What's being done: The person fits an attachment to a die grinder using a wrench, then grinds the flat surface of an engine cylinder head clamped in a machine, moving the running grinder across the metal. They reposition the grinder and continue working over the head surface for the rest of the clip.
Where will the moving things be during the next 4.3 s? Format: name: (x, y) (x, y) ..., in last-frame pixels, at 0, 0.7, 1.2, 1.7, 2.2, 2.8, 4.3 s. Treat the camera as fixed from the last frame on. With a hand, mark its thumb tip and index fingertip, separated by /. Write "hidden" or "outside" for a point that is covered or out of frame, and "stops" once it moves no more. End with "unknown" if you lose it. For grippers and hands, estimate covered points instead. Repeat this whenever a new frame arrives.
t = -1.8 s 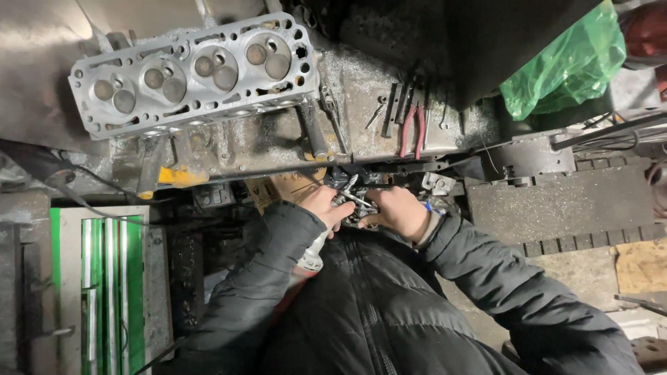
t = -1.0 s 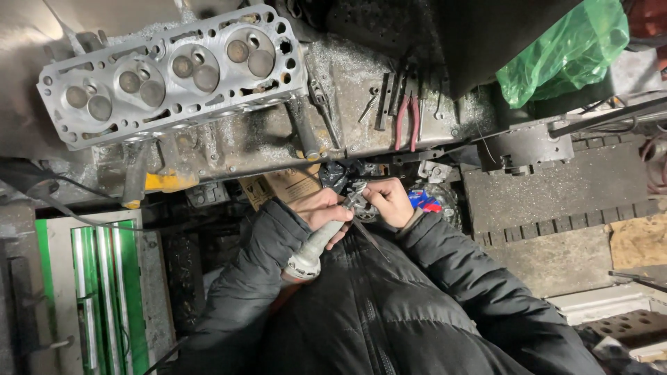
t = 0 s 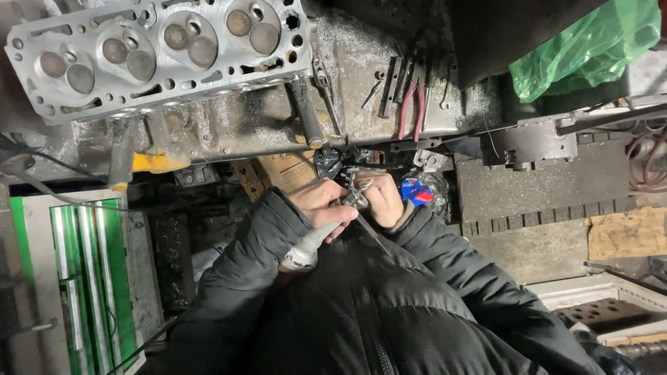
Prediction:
orange and grey die grinder: (303, 252) (305, 246) (305, 244) (329, 188) (326, 177) (336, 175) (227, 309)
steel open-end wrench: (363, 187) (387, 207) (377, 195) (375, 185) (370, 177) (376, 179) (387, 243)
steel open-end wrench: (373, 233) (374, 220) (366, 208) (365, 198) (365, 189) (371, 186) (391, 249)
left hand: (353, 218)/(338, 230) (358, 214)/(344, 221) (355, 200)/(345, 188) (356, 195)/(339, 179) (350, 182)/(337, 169) (360, 180)/(337, 166) (244, 295)/(231, 285)
right hand: (361, 191)/(364, 199) (385, 252)/(371, 198) (370, 226)/(371, 187) (372, 215)/(384, 186) (371, 201)/(377, 181) (375, 196)/(381, 182) (382, 246)/(382, 230)

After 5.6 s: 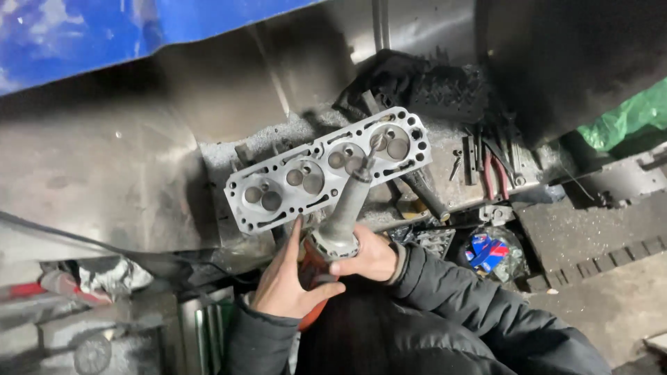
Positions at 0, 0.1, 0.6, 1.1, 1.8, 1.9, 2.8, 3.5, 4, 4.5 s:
orange and grey die grinder: (333, 237) (337, 234) (339, 291) (325, 318) (389, 309) (367, 306) (365, 265) (354, 256) (373, 258) (422, 273)
left hand: (339, 285)/(294, 214) (357, 273)/(319, 232) (339, 320)/(308, 272) (341, 295)/(318, 256) (363, 333)/(343, 326) (351, 323)/(303, 327) (403, 288)/(361, 245) (395, 264)/(372, 215) (415, 261)/(391, 218) (442, 265)/(444, 236)
right hand: (331, 270)/(316, 229) (345, 263)/(328, 227) (364, 321)/(341, 242) (364, 357)/(346, 264) (413, 342)/(388, 279) (394, 359)/(381, 251) (394, 271)/(377, 204) (386, 248)/(368, 182) (397, 251)/(379, 188) (418, 242)/(405, 196)

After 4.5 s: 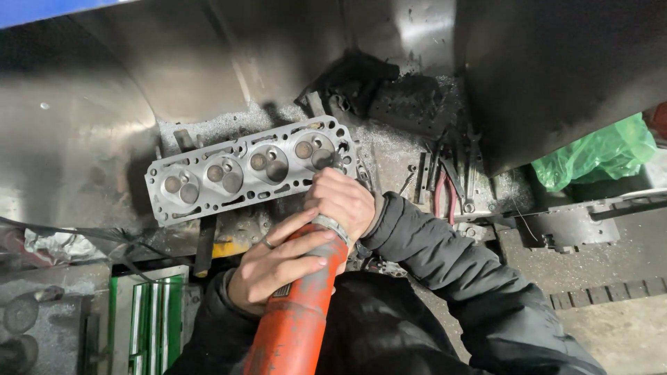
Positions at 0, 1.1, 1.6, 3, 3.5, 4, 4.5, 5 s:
orange and grey die grinder: (302, 292) (308, 292) (278, 276) (297, 292) (259, 272) (243, 259) (257, 238) (233, 219)
left hand: (326, 286)/(317, 260) (320, 278)/(325, 258) (296, 268)/(297, 245) (314, 279)/(319, 260) (282, 267)/(278, 237) (260, 262)/(261, 226) (269, 245)/(262, 217) (241, 225)/(246, 198)
right hand: (319, 258)/(313, 210) (333, 277)/(315, 206) (305, 231)/(302, 196) (321, 261)/(311, 209) (297, 264)/(297, 200) (285, 252)/(297, 197) (288, 244)/(297, 186) (265, 231)/(277, 176)

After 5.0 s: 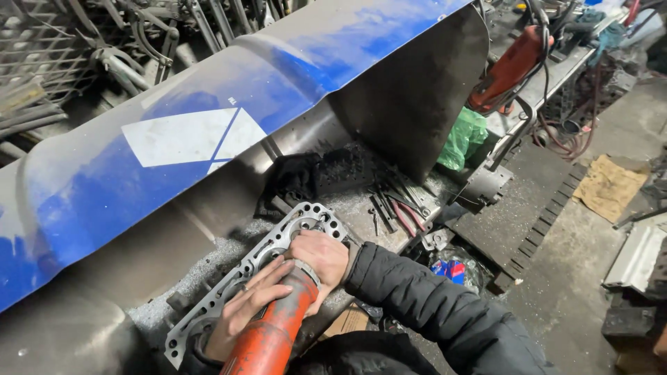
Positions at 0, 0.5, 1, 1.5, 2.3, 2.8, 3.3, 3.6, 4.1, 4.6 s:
orange and grey die grinder: (277, 318) (266, 318) (269, 341) (295, 343) (300, 345) (304, 349) (305, 349) (289, 340) (268, 332) (262, 253)
left hand: (287, 317)/(284, 285) (275, 320)/(277, 284) (288, 326)/(285, 291) (315, 333)/(302, 300) (338, 331)/(303, 297) (338, 338)/(305, 302) (340, 336)/(308, 298) (324, 319)/(298, 279) (300, 314)/(276, 272) (318, 237)/(272, 195)
right hand: (303, 316)/(290, 261) (300, 317)/(288, 258) (308, 320)/(295, 263) (325, 328)/(300, 270) (326, 321)/(301, 271) (326, 326)/(306, 274) (329, 323)/(303, 270) (319, 317)/(298, 265) (308, 307)/(298, 256) (308, 250)/(286, 211)

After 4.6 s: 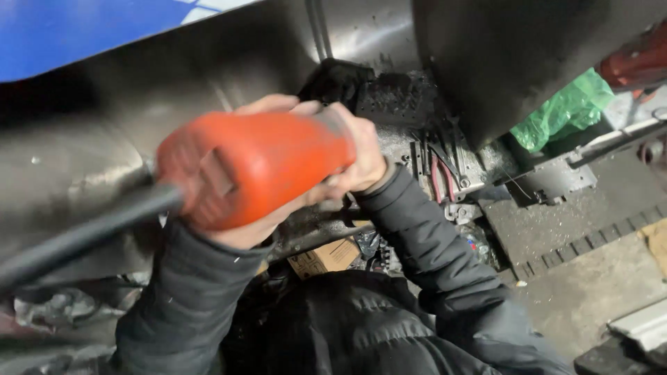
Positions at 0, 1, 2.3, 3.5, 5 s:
orange and grey die grinder: (266, 161) (407, 41) (377, 46) (197, 165) (190, 177)
left hand: (332, 169)/(293, 97) (406, 126)/(355, 29) (383, 130)/(338, 49) (120, 187)/(193, 147) (110, 214)/(185, 154)
right hand: (318, 177)/(313, 124) (398, 124)/(368, 66) (372, 124)/(345, 65) (256, 185)/(285, 136) (257, 195)/(277, 139)

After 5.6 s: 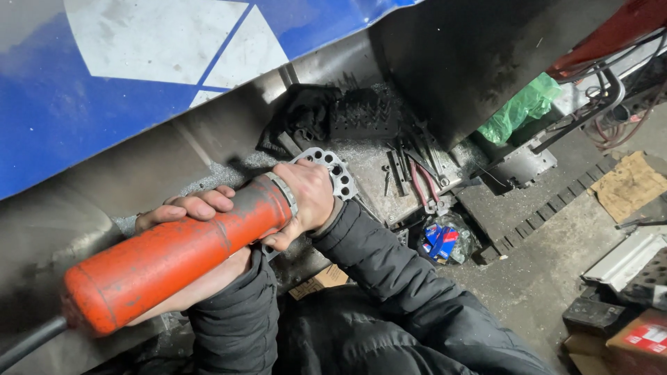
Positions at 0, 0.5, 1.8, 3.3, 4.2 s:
left hand: (120, 312)/(186, 224) (115, 318)/(184, 224) (122, 305)/(189, 213) (176, 270)/(138, 215) (188, 289)/(145, 240)

